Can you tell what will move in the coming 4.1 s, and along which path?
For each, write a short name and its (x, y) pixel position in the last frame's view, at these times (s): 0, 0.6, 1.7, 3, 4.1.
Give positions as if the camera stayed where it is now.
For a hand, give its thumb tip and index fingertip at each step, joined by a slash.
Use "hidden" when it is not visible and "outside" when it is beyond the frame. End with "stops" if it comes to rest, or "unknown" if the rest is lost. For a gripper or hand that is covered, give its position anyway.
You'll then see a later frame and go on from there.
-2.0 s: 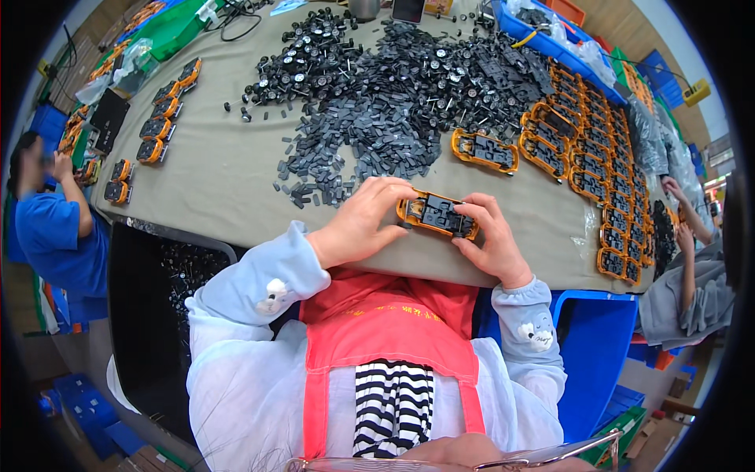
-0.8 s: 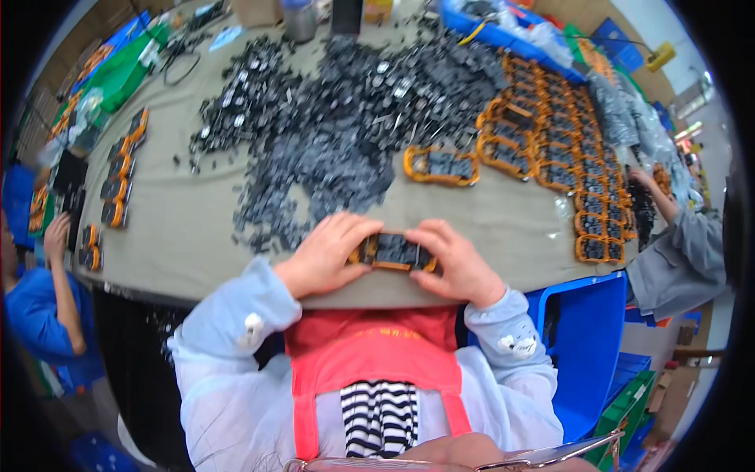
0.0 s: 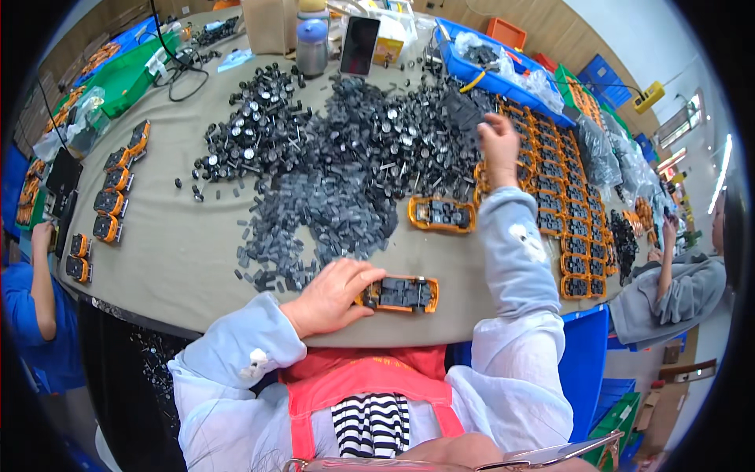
orange toy car body: (398, 294) (395, 300) (386, 304) (403, 284) (118, 241)
black car base plate: (484, 122) (481, 287) (385, 301) (402, 283) (117, 239)
left hand: (371, 313)/(385, 272) (363, 314)/(375, 274) (367, 313)/(378, 266) (384, 305)/(386, 290) (121, 247)/(103, 251)
right hand: (483, 128)/(486, 119) (487, 297)/(488, 269) (413, 316)/(405, 296) (424, 285)/(422, 278) (427, 278)/(426, 264)

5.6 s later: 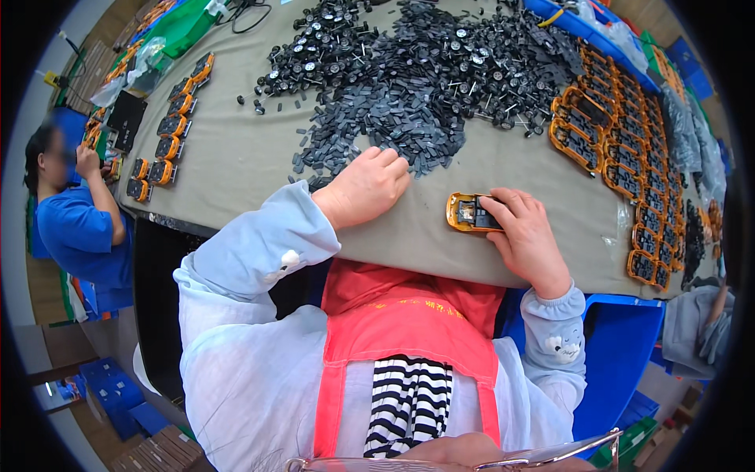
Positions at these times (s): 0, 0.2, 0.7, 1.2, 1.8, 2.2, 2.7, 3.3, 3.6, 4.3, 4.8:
small dark plastic piece: hidden (400, 214) (400, 222) (434, 218) (449, 216) hidden hidden hidden hidden hidden hidden
axle with two black wheels: hidden hidden hidden hidden hidden hidden hidden hidden hidden (392, 193) (446, 216)
axle with two black wheels: hidden hidden hidden hidden hidden hidden hidden hidden hidden (507, 117) (523, 210)
left hand: (393, 193)/(396, 187) (397, 210)/(387, 209) (383, 228)/(399, 219) (416, 224)/(434, 214) (424, 220)/(437, 216) (423, 222)/(438, 219) (419, 230)/(427, 224) (330, 123)/(331, 117) (338, 77)/(339, 70) (385, 208)/(384, 196) (439, 236)/(453, 205)
right hand: (498, 238)/(487, 201) (497, 236)/(486, 200) (498, 235)/(487, 201) (494, 238)/(481, 203) (488, 237)/(476, 205) (487, 235)/(474, 205) (487, 240)/(472, 206) (502, 125)/(501, 123) (508, 130)/(502, 126) (508, 130)/(513, 119) (526, 227)/(532, 221)

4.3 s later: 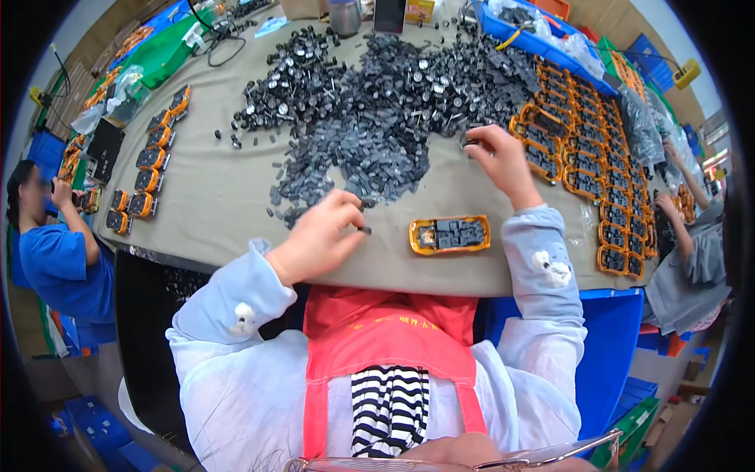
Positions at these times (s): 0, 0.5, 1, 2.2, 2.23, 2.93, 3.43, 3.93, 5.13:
orange toy car body: (449, 235) (446, 235) (445, 234) (442, 237) (442, 237) (440, 238) stops
black car base plate: hidden hidden hidden hidden hidden hidden (524, 84) (513, 205) (429, 236)
axle with two black wheels: (365, 219) (417, 237) (419, 235) (416, 234) (416, 235) (415, 240) (413, 244) (413, 233) hidden
axle with two black wheels: (468, 140) (489, 225) (477, 232) (467, 240) (467, 241) (463, 246) (462, 249) (463, 239) hidden
left hand: (359, 234)/(357, 223) (411, 256)/(423, 226) (409, 249)/(430, 217) (407, 259)/(427, 213) (407, 259)/(426, 213) (409, 259)/(429, 222) (408, 264)/(426, 226) (401, 258)/(408, 230) (409, 256)/(422, 206)
right hand: (470, 153)/(474, 142) (493, 240)/(498, 234) (483, 254)/(487, 243) (460, 262)/(463, 216) (460, 263)/(463, 216) (516, 107)/(505, 98) (541, 106)/(550, 83) (524, 232)/(537, 212) (460, 261)/(455, 239)

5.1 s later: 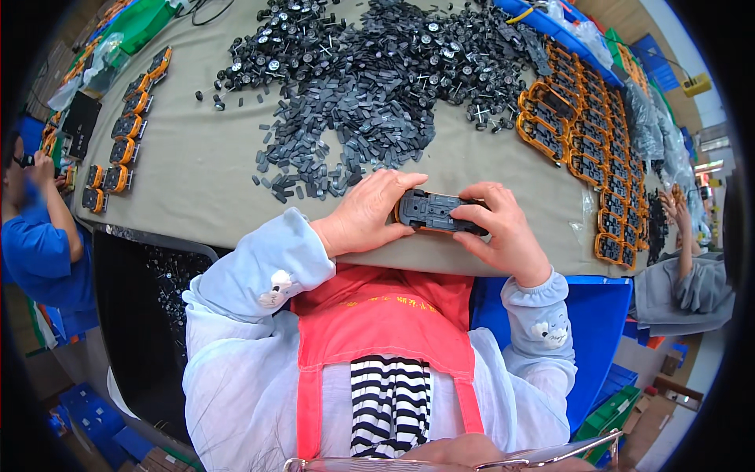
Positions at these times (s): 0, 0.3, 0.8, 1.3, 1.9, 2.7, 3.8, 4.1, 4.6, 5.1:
orange toy car body: (441, 215) (439, 214) (452, 216) (456, 213) (461, 190) (128, 202) (113, 191) stops
black car base plate: (441, 212) (440, 212) (449, 214) (452, 213) (453, 188) (116, 207) (110, 189) stops
orange toy car body: (540, 138) (540, 138) (540, 138) (540, 138) (540, 138) (540, 138) (491, 190) (462, 209) (452, 212) (437, 212)
small dark plastic piece: hidden hidden hidden hidden hidden hidden (341, 188) (358, 184) (360, 186) hidden
left hand: (408, 230)/(426, 177) (409, 231)/(427, 178) (429, 233)/(442, 209) (427, 233)/(439, 211) (418, 221)/(421, 199) (129, 195)/(135, 190) (332, 196)/(337, 184) (352, 194)/(355, 185) (353, 189)/(356, 186) (355, 198)/(370, 189)
right hand: (465, 238)/(461, 214) (460, 236)/(456, 212) (461, 242)/(469, 193) (457, 239)/(467, 196) (477, 202)/(473, 193) (462, 195)/(459, 191) (499, 209)/(501, 176) (472, 231)/(471, 196) (460, 235)/(459, 198) (449, 235)/(444, 200)

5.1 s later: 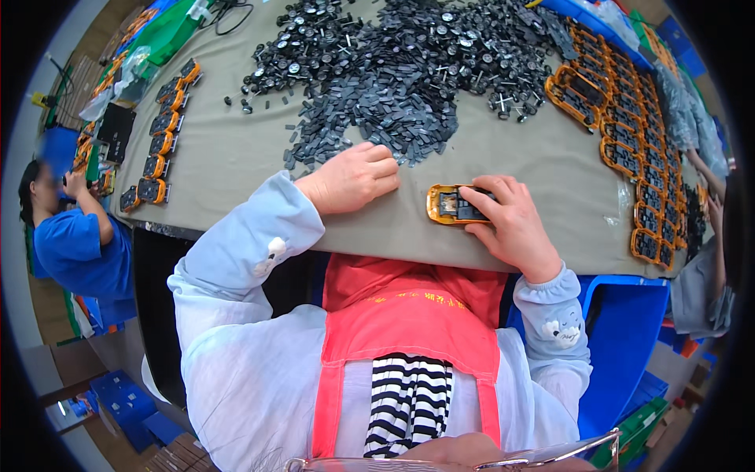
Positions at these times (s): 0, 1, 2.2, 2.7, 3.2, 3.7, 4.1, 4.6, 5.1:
axle with two black wheels: hidden hidden (293, 70) (359, 193) (419, 209) (442, 207) stops
axle with two black wheels: hidden hidden (540, 185) (517, 177) (541, 187) (550, 193) (549, 198) (542, 179) (528, 165)
left hand: (380, 192)/(396, 183) (402, 223)/(412, 220) (299, 62)/(293, 60) (360, 204)/(360, 193) (419, 232)/(424, 201) (437, 225)/(452, 191) (433, 216)/(453, 182) stops
right hand: (476, 229)/(468, 192) (467, 234)/(455, 201) (545, 191)/(547, 163) (530, 183)/(531, 167) (536, 205)/(540, 176) (561, 224)/(554, 192) (552, 222)/(547, 194) (549, 208)/(557, 178) (525, 185)/(535, 157)

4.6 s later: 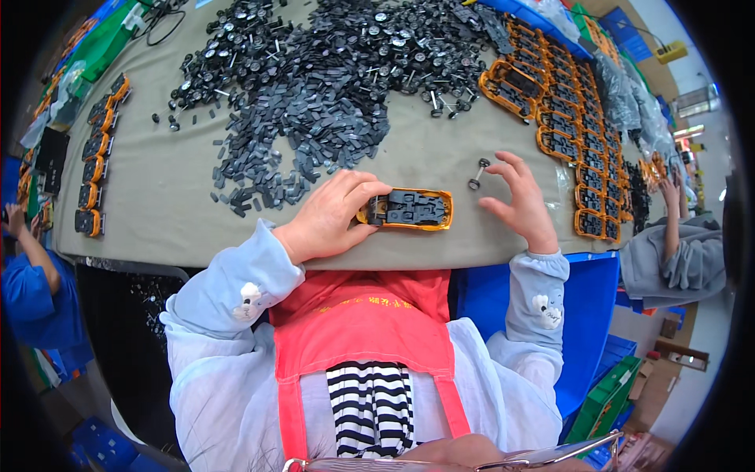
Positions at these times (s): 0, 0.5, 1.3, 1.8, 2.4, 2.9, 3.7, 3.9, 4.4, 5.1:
black car base plate: hidden hidden hidden hidden (504, 72) (464, 175) (402, 212) (401, 212) (408, 209) (412, 213)
axle with two black wheels: (479, 173) (463, 161) (429, 210) (431, 213) (432, 214) (428, 211) hidden hidden hidden hidden
left hand: (370, 227)/(388, 189) (370, 226)/(388, 187) (369, 226)/(387, 186) (372, 236)/(389, 191) (371, 234)/(390, 191) (369, 230)/(384, 187) (373, 233)/(388, 179) (374, 232)/(388, 180) (386, 229)/(392, 204) (394, 235)/(404, 220)
right hand: (488, 201)/(494, 171) (462, 180)/(470, 152) (433, 236)/(422, 182) (480, 50)/(477, 43) (521, 69)/(520, 65) (480, 199)/(487, 180) (432, 235)/(420, 208) (427, 236)/(414, 210) (432, 236)/(437, 180) (425, 213)/(420, 200)

